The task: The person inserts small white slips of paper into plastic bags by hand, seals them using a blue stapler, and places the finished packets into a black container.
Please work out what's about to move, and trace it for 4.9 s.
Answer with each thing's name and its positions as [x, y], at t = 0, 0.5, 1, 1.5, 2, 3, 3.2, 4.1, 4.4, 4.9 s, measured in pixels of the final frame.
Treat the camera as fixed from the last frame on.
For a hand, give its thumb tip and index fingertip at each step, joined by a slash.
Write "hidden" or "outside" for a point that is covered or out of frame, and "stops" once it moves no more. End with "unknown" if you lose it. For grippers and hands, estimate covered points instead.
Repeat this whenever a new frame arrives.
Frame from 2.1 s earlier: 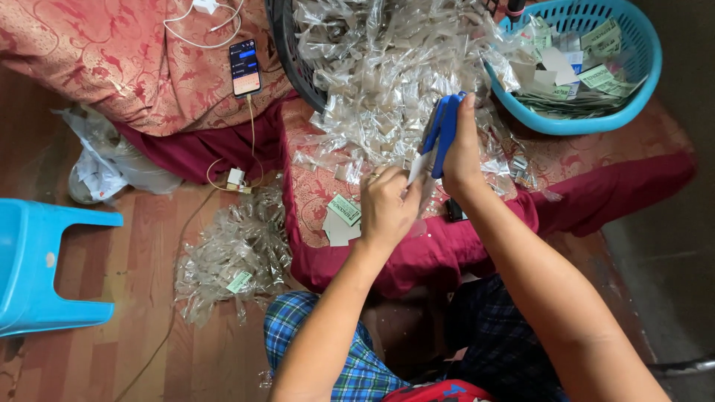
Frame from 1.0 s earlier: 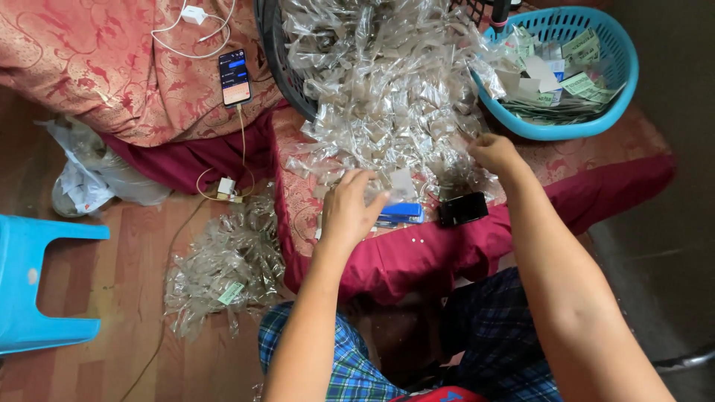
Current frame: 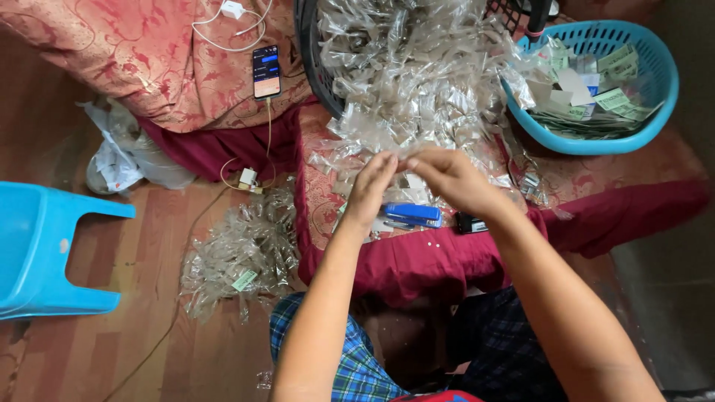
bunch of small clear plastic packets: [400, 160] [344, 138] [417, 184] [415, 194] [408, 197] [404, 190] [405, 185] [393, 173] [398, 185] [423, 186]
left hand: [393, 160]/[404, 154] [352, 141]/[364, 140] [429, 184]/[432, 182] [415, 169]/[419, 175] [406, 170]/[411, 175] [408, 165]/[415, 171] [407, 166]/[413, 173] [393, 159]/[398, 160] [393, 164]/[399, 165] [425, 177]/[428, 181]
right hand: [398, 160]/[391, 169] [411, 150]/[396, 161] [479, 99]/[458, 80] [442, 117]/[436, 118] [400, 153]/[400, 145] [402, 156]/[405, 149] [406, 151]/[409, 147] [472, 171]/[484, 164] [460, 139]/[468, 135] [419, 139]/[420, 134]

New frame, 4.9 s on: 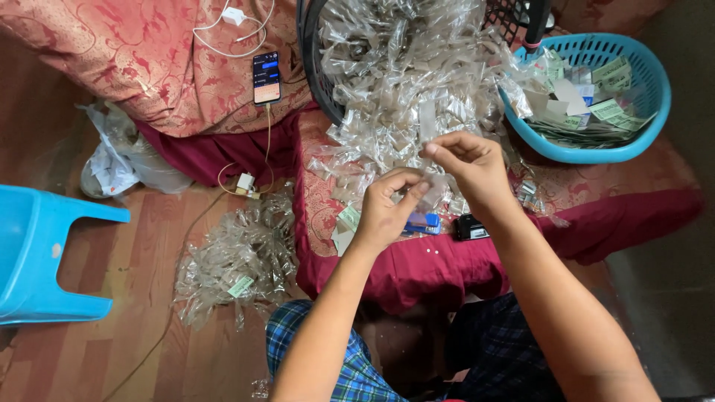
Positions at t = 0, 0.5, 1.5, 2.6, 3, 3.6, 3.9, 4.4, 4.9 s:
bunch of small clear plastic packets: [428, 192] [423, 194] [402, 187] [414, 186] [407, 177] [437, 182] [427, 178] [407, 194] [402, 177]
left hand: [429, 183]/[432, 188] [422, 183]/[426, 186] [390, 154]/[403, 179] [415, 174]/[417, 180] [405, 159]/[406, 164] [434, 186]/[436, 192] [423, 177]/[425, 183] [406, 164]/[412, 167] [404, 162]/[407, 172]
right hand: [424, 146]/[425, 141] [444, 135]/[444, 123] [406, 157]/[408, 156] [441, 138]/[447, 128] [422, 173]/[420, 165] [444, 127]/[440, 129] [431, 134]/[427, 134] [406, 160]/[407, 154] [431, 133]/[432, 126]

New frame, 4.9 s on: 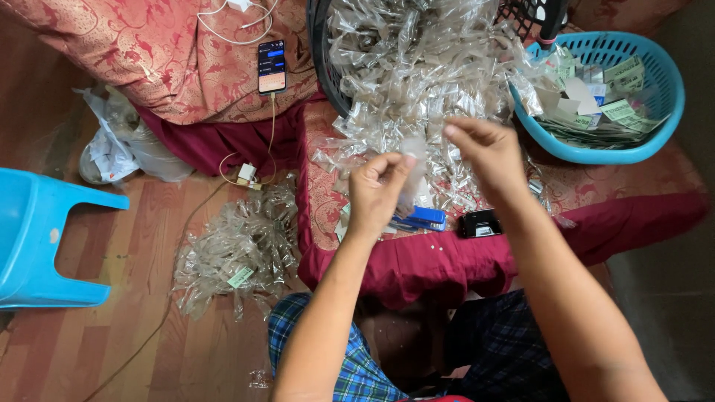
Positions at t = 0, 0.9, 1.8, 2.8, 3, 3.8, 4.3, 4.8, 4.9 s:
white paper card with plastic packets attached: hidden hidden hidden [422, 188] [422, 188] [412, 141] [414, 141] [421, 147] [423, 147]
bunch of small clear plastic packets: [411, 173] [421, 185] [410, 186] [502, 144] [507, 146] [422, 182] [420, 190] stops
left hand: [413, 158]/[416, 168] [427, 176]/[428, 183] [404, 158]/[412, 162] [385, 167]/[388, 161] [417, 194]/[413, 191] [412, 144]/[380, 127] [405, 148]/[410, 149] [416, 154]/[419, 160] [421, 159]/[413, 178]
right hand: [441, 130]/[442, 122] [421, 152]/[420, 146] [409, 162]/[421, 137] [523, 102]/[521, 105] [512, 100]/[512, 101] [425, 148]/[429, 147] [419, 152]/[456, 107] [414, 151]/[421, 155] [419, 150]/[423, 157]

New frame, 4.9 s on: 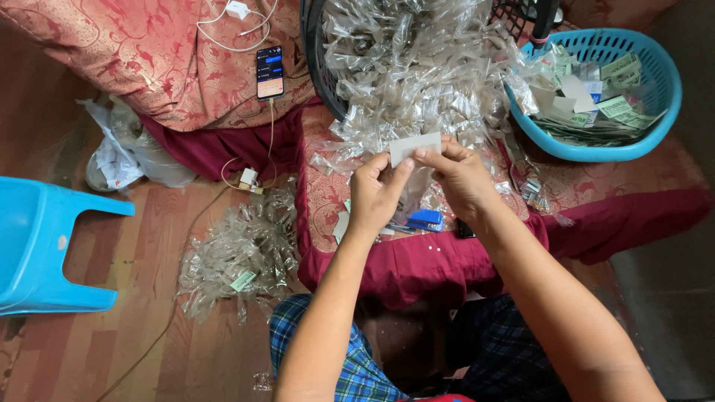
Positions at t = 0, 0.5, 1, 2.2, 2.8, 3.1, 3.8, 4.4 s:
blue stapler: [422, 220] [408, 214] [478, 139] [470, 147] [409, 238] [418, 229] stops
white paper card with plastic packets attached: [414, 148] [379, 140] [414, 155] [454, 174] [317, 133] [381, 189] [408, 234] [408, 234]
bunch of small clear plastic packets: [416, 190] [383, 180] [417, 185] [442, 201] [323, 179] [368, 206] [382, 239] [382, 239]
bunch of small clear plastic packets: hidden hidden hidden hidden hidden hidden [413, 159] [421, 200]
left hand: [412, 160]/[405, 179] [380, 152]/[379, 173] [413, 168]/[404, 186] [447, 192]/[430, 200] [287, 138]/[293, 147] [372, 189]/[374, 191] [413, 171]/[417, 166] [427, 203]/[418, 201]
right hand: [411, 152]/[416, 158] [410, 231]/[411, 205] [460, 151]/[458, 127] [495, 110]/[461, 141] [400, 259]/[402, 236] [413, 216]/[425, 205] [421, 142]/[412, 135] [436, 131]/[440, 117]

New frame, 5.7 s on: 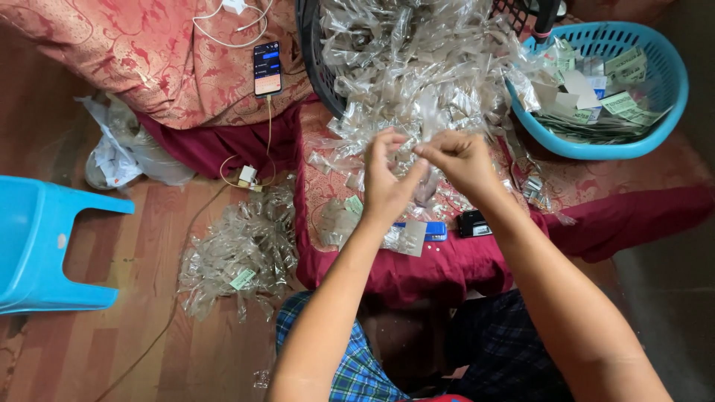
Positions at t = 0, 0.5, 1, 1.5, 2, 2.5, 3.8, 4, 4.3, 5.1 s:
bunch of small clear plastic packets: [420, 162] [394, 165] [399, 159] [408, 161] [402, 170] [413, 175] [405, 168] [402, 162] [387, 154] [409, 183]
left hand: [424, 160]/[404, 140] [381, 139]/[382, 130] [387, 140]/[387, 135] [409, 149]/[394, 118] [400, 145]/[406, 149] [412, 179]/[416, 182] [394, 147]/[408, 154] [401, 146]/[409, 153] [382, 139]/[389, 143] [411, 160]/[413, 163]
right hand: [412, 151]/[416, 154] [407, 141]/[398, 168] [406, 143]/[405, 187] [416, 141]/[415, 130] [422, 165]/[422, 154] [413, 161]/[421, 157] [409, 137]/[410, 136] [429, 115]/[435, 107] [474, 166]/[478, 162] [448, 108]/[455, 110]

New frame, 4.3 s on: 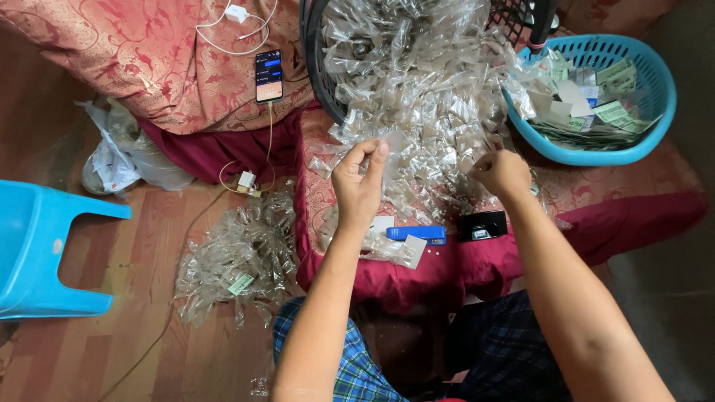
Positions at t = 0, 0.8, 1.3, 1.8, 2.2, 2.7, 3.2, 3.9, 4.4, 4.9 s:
bunch of small clear plastic packets: [389, 160] [411, 188] [404, 172] [425, 187] [417, 176] [423, 174] [371, 150] [381, 170] [440, 199] [412, 183]
left hand: [385, 145]/[391, 149] [412, 166]/[414, 168] [408, 153]/[409, 157] [435, 167]/[433, 166] [412, 147]/[419, 147] [419, 144]/[428, 147] [363, 129]/[371, 131] [388, 150]/[392, 154] [446, 196]/[447, 198] [403, 150]/[411, 150]
right hand: [472, 173]/[475, 169] [448, 116]/[454, 118] [419, 185]/[420, 180] [461, 116]/[459, 115] [417, 148]/[434, 116] [424, 138]/[426, 136] [409, 181]/[404, 177] [406, 170]/[394, 169] [430, 139]/[432, 133] [402, 154]/[417, 123]

